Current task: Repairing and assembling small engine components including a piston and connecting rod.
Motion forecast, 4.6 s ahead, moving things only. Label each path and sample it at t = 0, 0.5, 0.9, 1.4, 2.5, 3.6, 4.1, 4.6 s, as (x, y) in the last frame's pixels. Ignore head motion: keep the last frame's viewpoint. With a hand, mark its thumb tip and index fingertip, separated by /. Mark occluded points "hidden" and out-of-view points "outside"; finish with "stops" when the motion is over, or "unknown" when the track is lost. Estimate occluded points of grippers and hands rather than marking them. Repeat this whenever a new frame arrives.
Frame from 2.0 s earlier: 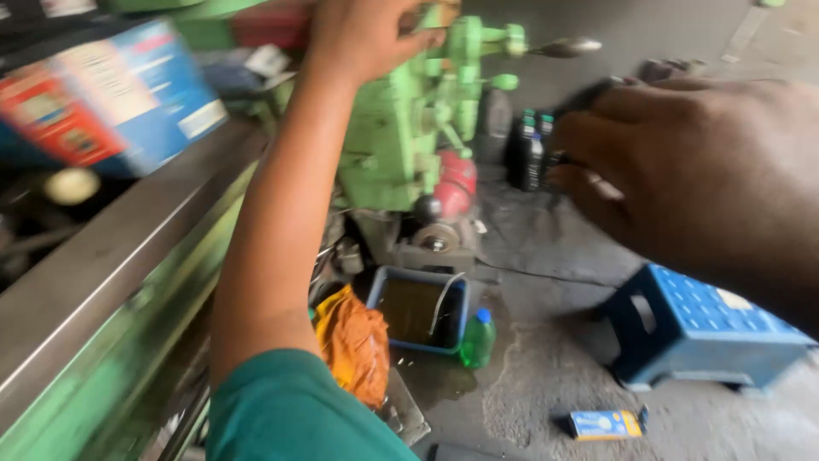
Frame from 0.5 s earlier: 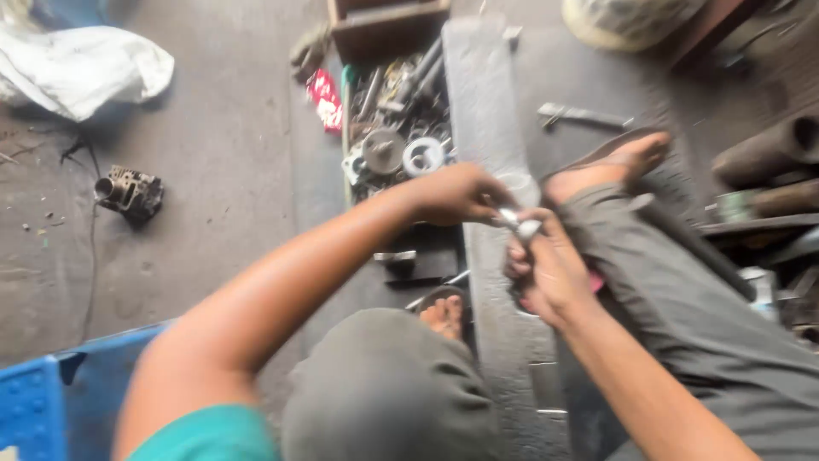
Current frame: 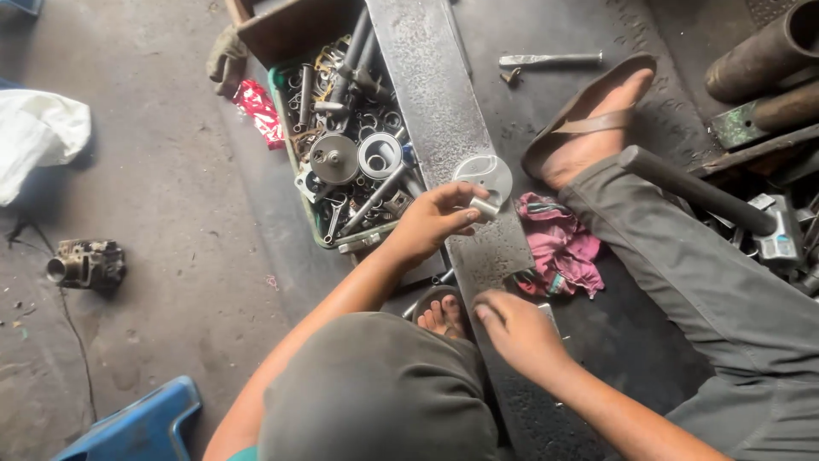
short steel cylindrical pin: (484, 206) (583, 199) (665, 212) hidden (507, 193) (495, 198) stops
small steel connecting rod: (537, 296) (540, 345) stops
red oil bottle with green cap: hidden outside outside hidden (539, 265) (583, 252) (576, 246) (577, 242)
left hand: (477, 215)/(487, 197) (589, 210)/(589, 197) (665, 213)/(663, 203) (539, 188)/(518, 187) (500, 194)/(507, 190) (497, 213)/(493, 190) stops
right hand: (486, 306)/(480, 302) (564, 245)/(567, 237) outside unknown

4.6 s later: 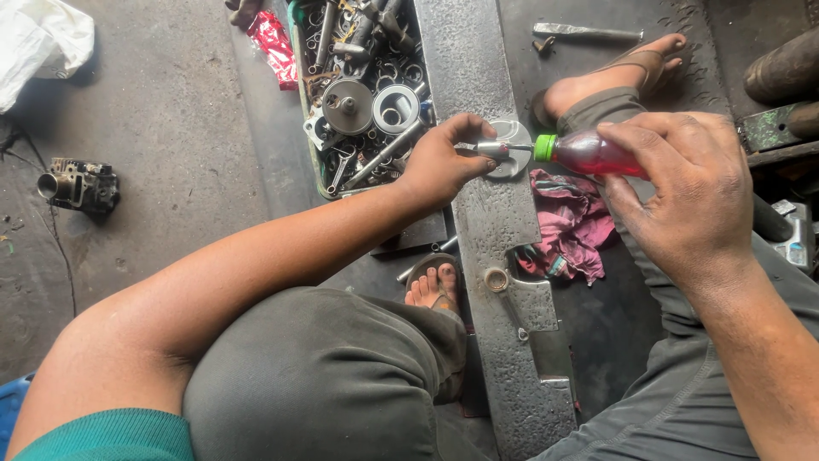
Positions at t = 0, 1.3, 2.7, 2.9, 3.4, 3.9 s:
short steel cylindrical pin: (493, 150) (492, 125) (505, 122) (517, 125) (532, 135) (514, 130)
red oil bottle with green cap: (601, 152) outside hidden hidden hidden hidden
left hand: (492, 166)/(492, 139) (488, 137)/(493, 119) (500, 133)/(500, 114) (508, 141)/(516, 115) (521, 152)/(527, 131) (507, 113)/(505, 144)
right hand: (604, 172)/(608, 131) outside outside/(806, 75) (733, 88)/(669, 80) (657, 101)/(578, 88) (585, 187)/(567, 106)

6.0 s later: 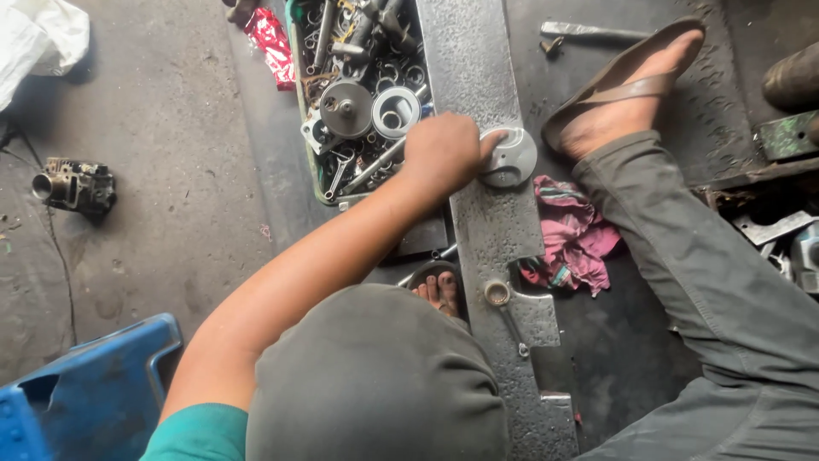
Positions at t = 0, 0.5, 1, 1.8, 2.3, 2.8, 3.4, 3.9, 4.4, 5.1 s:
steel hammer with wooden handle: hidden hidden (768, 213) (621, 292) (623, 293) (624, 296) (625, 300) (626, 301) (622, 303) (616, 306)
left hand: (506, 135)/(463, 148) (490, 155)/(488, 151) (493, 157)/(483, 137) (492, 143)/(453, 142) (481, 150)/(467, 140) (482, 145)/(467, 130) (470, 154)/(471, 136) (474, 130)/(460, 135) (475, 158)/(481, 134) (467, 164)/(473, 137)

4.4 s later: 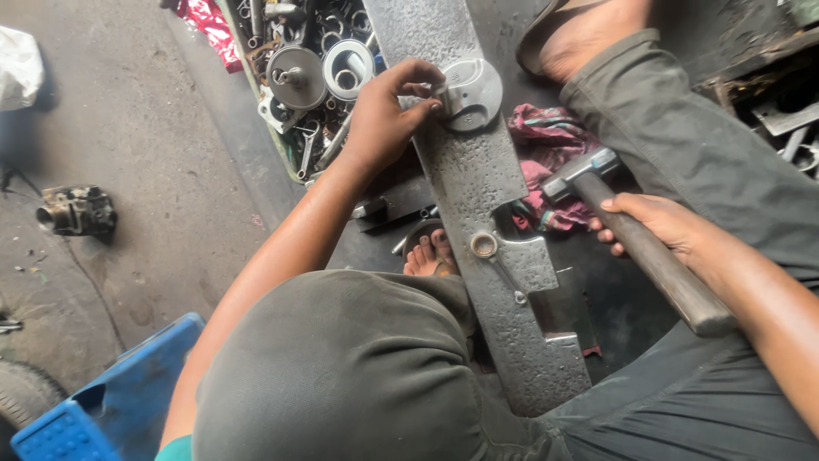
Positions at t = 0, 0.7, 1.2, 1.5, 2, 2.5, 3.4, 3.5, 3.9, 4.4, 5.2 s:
steel hammer with wooden handle: (633, 237) (610, 251) (588, 255) (575, 253) (569, 261) (563, 254) (502, 154) (510, 161) (451, 97) (502, 169) (496, 55)
left hand: (439, 105)/(440, 75) (433, 113)/(433, 80) (441, 109)/(436, 84) (438, 110)/(438, 89) (433, 115)/(441, 77) (437, 112)/(440, 86) (447, 121)/(446, 93) (448, 119)/(448, 94) (453, 124)/(453, 103) (456, 125)/(455, 101) (460, 122)/(460, 101)
right hand: (607, 203)/(597, 214) (595, 259)/(572, 199) (566, 252)/(542, 220) (549, 234)/(524, 208) (530, 220)/(518, 215) (525, 215)/(514, 206) (467, 155)/(469, 90) (472, 169)/(476, 100) (417, 147)/(442, 89) (446, 158)/(456, 69) (426, 108)/(429, 48)

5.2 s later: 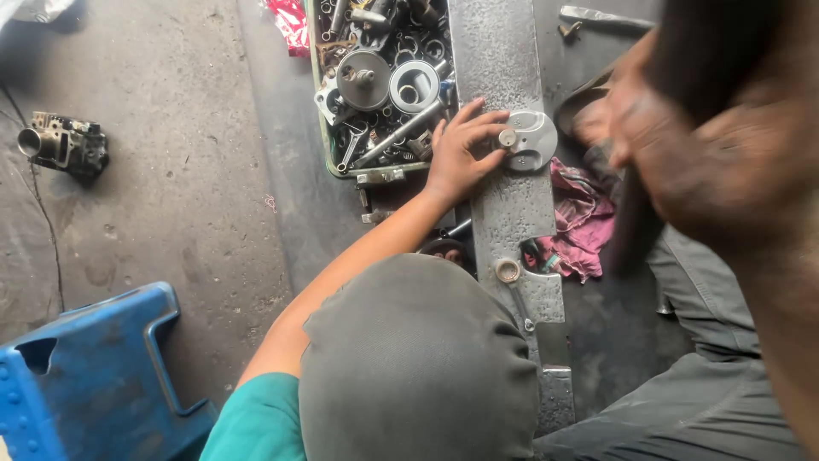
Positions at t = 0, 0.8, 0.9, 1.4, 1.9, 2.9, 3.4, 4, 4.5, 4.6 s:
short steel cylindrical pin: (508, 138) (519, 141) (519, 141) (518, 141) (521, 141) (522, 142) stops
steel hammer with wooden handle: (685, 90) (645, 94) (569, 204) (692, 65) (614, 173) (584, 179) (734, 91) (669, 168) (596, 222) (652, 207)
left hand: (504, 155)/(510, 138) (513, 154)/(519, 134) (511, 153)/(518, 136) (514, 158)/(521, 137) (516, 157)/(521, 133) stops
right hand: (600, 117)/(615, 74) (567, 128)/(588, 74) (537, 184)/(556, 125) (647, 21)/(668, 7) (556, 158)/(574, 140) (541, 151)/(561, 129) (612, 142)/(654, 101) (616, 143)/(618, 126) (545, 194)/(558, 173) (592, 176)/(604, 150)

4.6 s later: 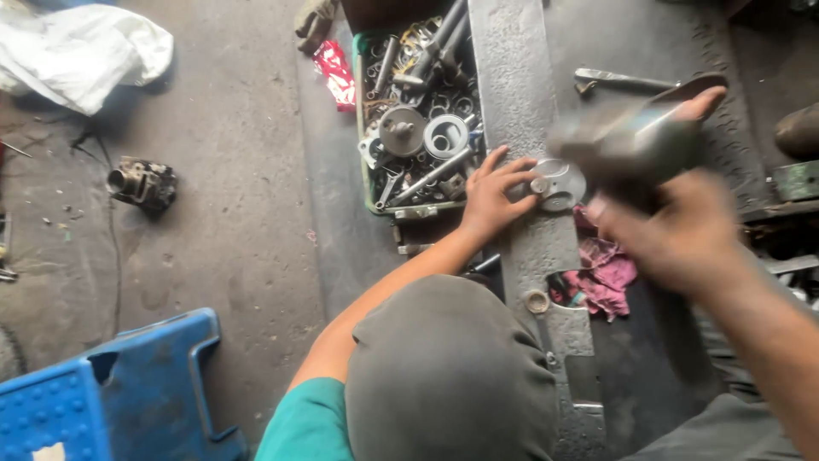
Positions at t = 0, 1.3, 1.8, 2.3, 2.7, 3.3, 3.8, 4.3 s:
steel hammer with wooden handle: (653, 237) (605, 271) (589, 253) (626, 151) (620, 213) (617, 243) (600, 252) (602, 192)
right hand: (596, 211)/(605, 188) (551, 236)/(562, 219) (549, 210)/(552, 206) (554, 171)/(562, 145) (582, 173)/(590, 154) (564, 212)/(570, 185) (553, 211)/(555, 195) (555, 169)/(566, 171)

